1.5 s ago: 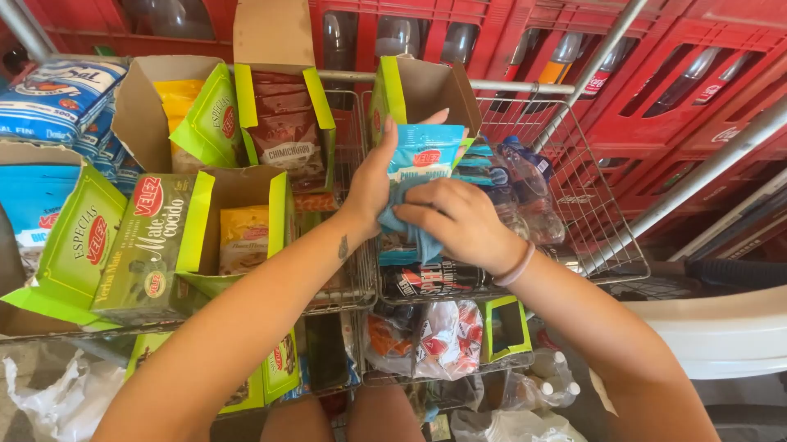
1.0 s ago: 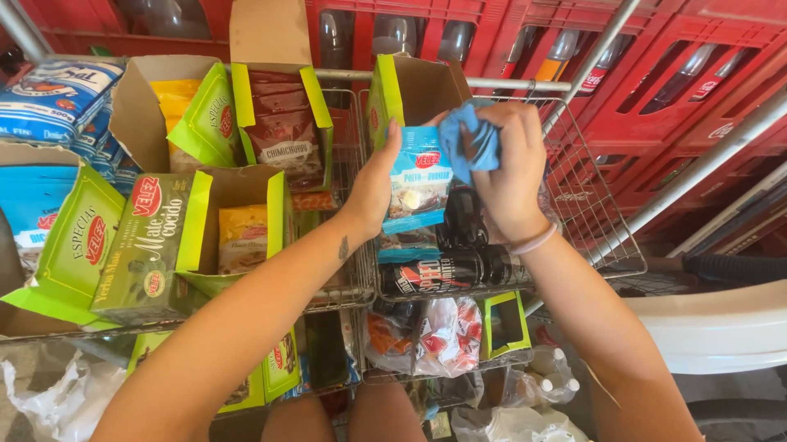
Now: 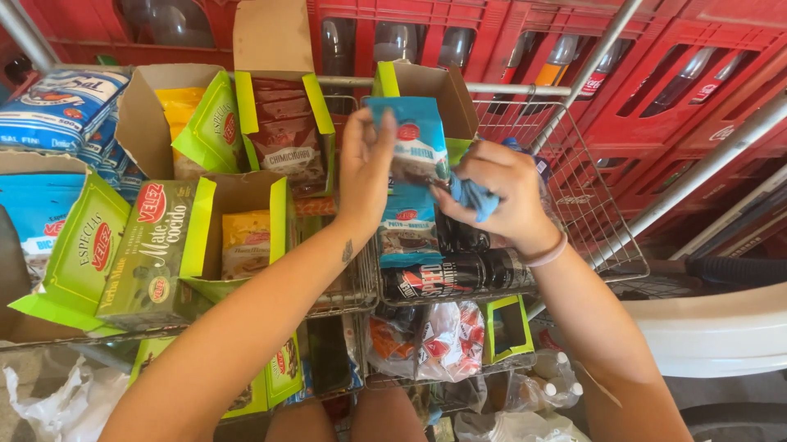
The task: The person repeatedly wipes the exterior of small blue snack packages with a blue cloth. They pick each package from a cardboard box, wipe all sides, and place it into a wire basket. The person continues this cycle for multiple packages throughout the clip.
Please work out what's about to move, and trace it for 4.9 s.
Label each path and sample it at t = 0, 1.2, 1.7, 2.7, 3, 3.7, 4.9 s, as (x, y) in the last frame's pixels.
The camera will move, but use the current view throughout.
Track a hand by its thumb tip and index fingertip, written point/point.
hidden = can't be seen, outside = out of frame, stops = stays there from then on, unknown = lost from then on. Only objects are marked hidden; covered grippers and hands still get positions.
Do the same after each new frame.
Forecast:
blue cloth: (473, 196) (416, 205) (476, 164) (500, 145) (457, 167) (482, 157) (413, 230)
small blue Velez packet: (408, 140) (431, 169) (425, 174) (425, 176) (421, 183) (429, 189) (433, 178)
left hand: (385, 123)/(384, 117) (411, 139)/(428, 183) (391, 138)/(409, 141) (404, 139)/(430, 155) (412, 147)/(418, 150) (425, 151)/(430, 153) (416, 122)/(455, 138)
right hand: (433, 193)/(455, 186) (403, 221)/(406, 203) (467, 163)/(483, 150) (503, 120)/(514, 119) (432, 161)/(445, 152) (476, 142)/(486, 133) (394, 236)/(397, 222)

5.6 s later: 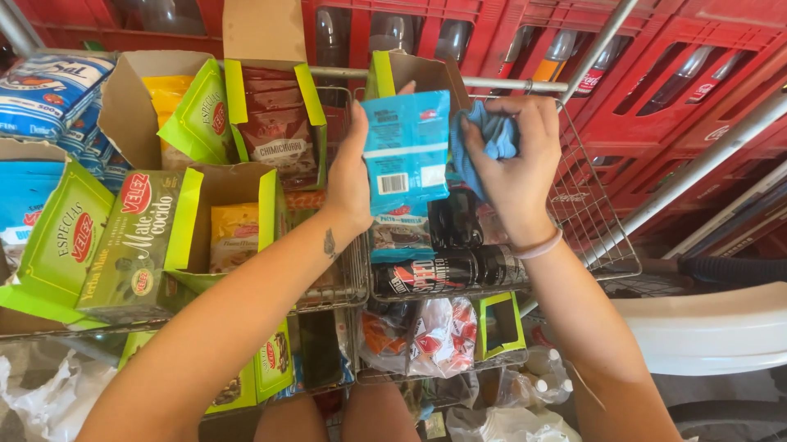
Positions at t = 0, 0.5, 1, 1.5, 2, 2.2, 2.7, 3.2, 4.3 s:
blue cloth: (482, 142) (422, 219) (458, 225) (418, 259) (452, 184) (508, 131) (483, 174) (500, 136) (525, 152)
small blue Velez packet: (407, 150) (380, 137) (417, 165) (389, 216) (399, 223) stops
left hand: (356, 102)/(409, 89) (320, 106)/(370, 112) (321, 96)/(337, 108) (345, 107)/(363, 126) (358, 109)/(375, 130) (381, 120)/(393, 140) (423, 158)/(418, 169) (418, 150)/(419, 164) (388, 122)/(402, 109)
right hand: (469, 117)/(490, 102) (395, 229)/(427, 191) (439, 198)/(455, 207) (396, 254)/(395, 238) (442, 143)/(445, 141) (529, 89)/(544, 85) (467, 149)/(482, 154) (511, 100)/(517, 104) (591, 135)/(571, 133)

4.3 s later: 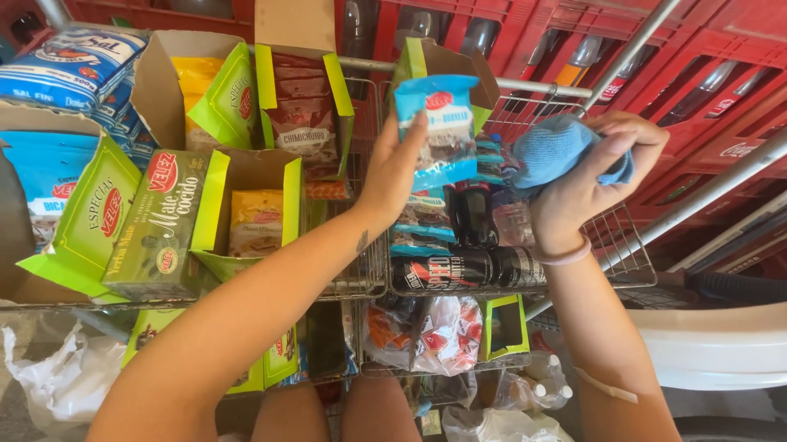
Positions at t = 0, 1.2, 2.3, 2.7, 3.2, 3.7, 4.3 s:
blue cloth: (559, 151) (479, 142) (509, 130) (459, 165) (468, 193) (443, 196) (465, 178)
small blue Velez packet: (437, 130) (444, 159) (446, 165) (448, 156) (454, 152) (451, 153) (441, 144)
left hand: (423, 114)/(434, 102) (424, 115)/(447, 116) (413, 119)/(436, 135) (432, 121)/(451, 155) (441, 111)/(457, 124) (421, 123)/(440, 152) (415, 89)/(449, 114)
right hand: (631, 138)/(607, 135) (472, 134)/(482, 116) (509, 105)/(518, 103) (441, 163)/(452, 150) (455, 193)/(463, 186) (427, 190)/(433, 184) (453, 169)/(462, 164)

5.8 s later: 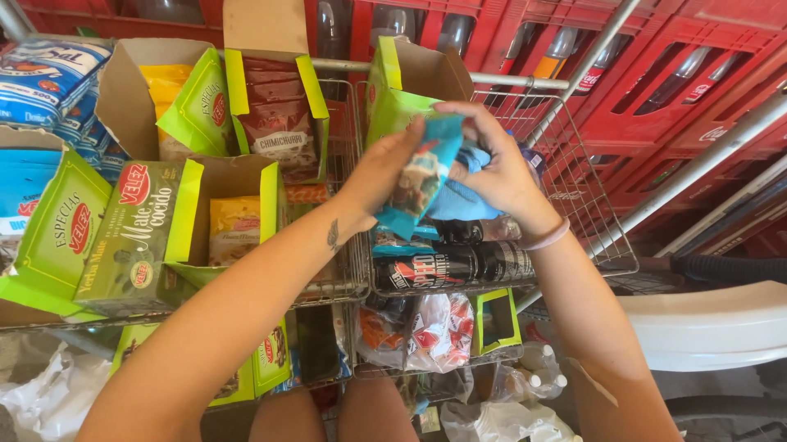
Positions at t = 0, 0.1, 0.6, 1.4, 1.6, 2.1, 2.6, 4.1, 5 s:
blue cloth: (462, 188) (459, 196) (480, 179) (452, 171) (411, 193) (479, 128) (407, 218) (444, 176) (439, 193)
small blue Velez packet: (421, 176) (420, 186) (429, 178) (420, 159) (420, 151) (420, 164) (417, 154) (414, 164) (408, 146)
left hand: (416, 116)/(445, 145) (427, 137)/(446, 159) (418, 122)/(456, 146) (394, 128)/(401, 128) (397, 122)/(411, 158) (387, 122)/(410, 136) (387, 118)/(403, 154) (395, 116)/(408, 124) (377, 100)/(404, 120)
right hand: (436, 174)/(439, 108) (429, 187)/(428, 113) (459, 150)/(474, 146) (437, 176)/(471, 145) (382, 214)/(389, 196) (483, 105)/(484, 97) (387, 210)/(386, 197) (427, 172)/(434, 163) (426, 193)/(428, 180)

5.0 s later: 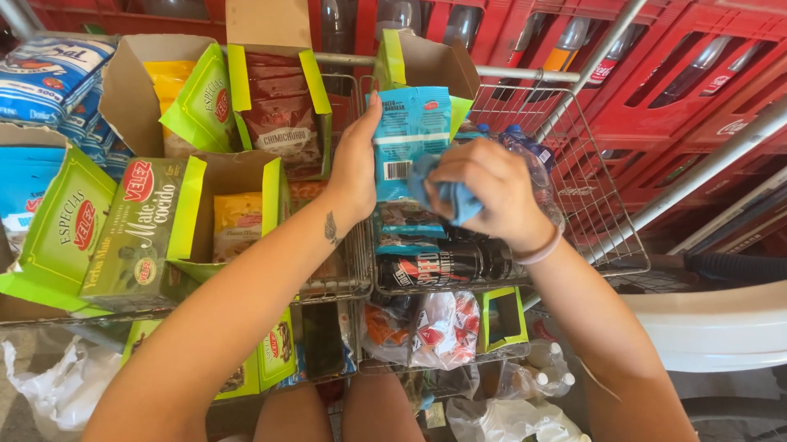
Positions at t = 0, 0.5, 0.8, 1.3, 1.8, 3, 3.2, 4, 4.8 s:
blue cloth: (443, 190) (421, 195) (446, 151) (496, 141) (437, 210) (481, 206) (498, 196) (468, 209) (497, 172)
small blue Velez packet: (412, 142) (435, 151) (423, 166) (427, 147) (399, 192) (412, 189) (432, 175) (420, 202) (420, 202)
left hand: (379, 95)/(408, 116) (406, 119)/(421, 150) (408, 114)/(436, 147) (390, 94)/(420, 95) (410, 100)/(416, 160) (370, 94)/(405, 133) (340, 86)/(381, 108) (390, 108)/(415, 145) (464, 213)/(432, 221)
right hand: (429, 190)/(431, 178) (402, 193)/(407, 185) (442, 136)/(444, 132) (481, 107)/(501, 113) (402, 193)/(402, 167) (441, 186)/(439, 187) (457, 170)/(468, 179) (435, 167)/(451, 192) (487, 150)/(490, 137)

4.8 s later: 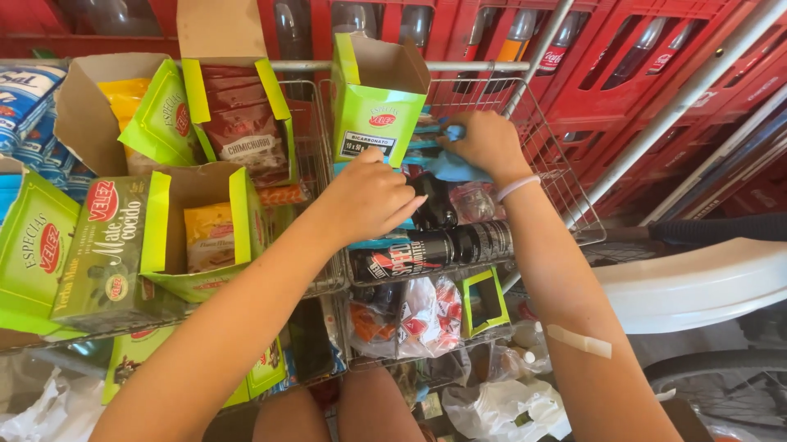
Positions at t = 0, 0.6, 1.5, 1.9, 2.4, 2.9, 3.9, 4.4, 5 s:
blue cloth: (455, 160) (450, 161) (474, 160) (418, 242) (435, 243) (412, 178) (413, 144) (382, 191) (424, 148)
small blue Velez packet: hidden hidden (434, 96) (377, 201) (368, 166) (384, 154) (388, 174) (381, 154) (381, 172)
left hand: (420, 197)/(393, 208) (364, 145)/(341, 156) (325, 96)/(368, 158) (334, 136)/(401, 204) (358, 131)/(368, 148) (375, 126)/(378, 168) (367, 133)/(380, 131) (346, 124)/(362, 122) (360, 129)/(378, 128)
right hand: (443, 139)/(445, 127) (448, 146)/(442, 130) (482, 98)/(482, 93) (395, 210)/(393, 203) (410, 224)/(411, 195) (406, 143)/(410, 137) (403, 130)/(399, 116) (367, 205)/(356, 199) (422, 125)/(418, 115)

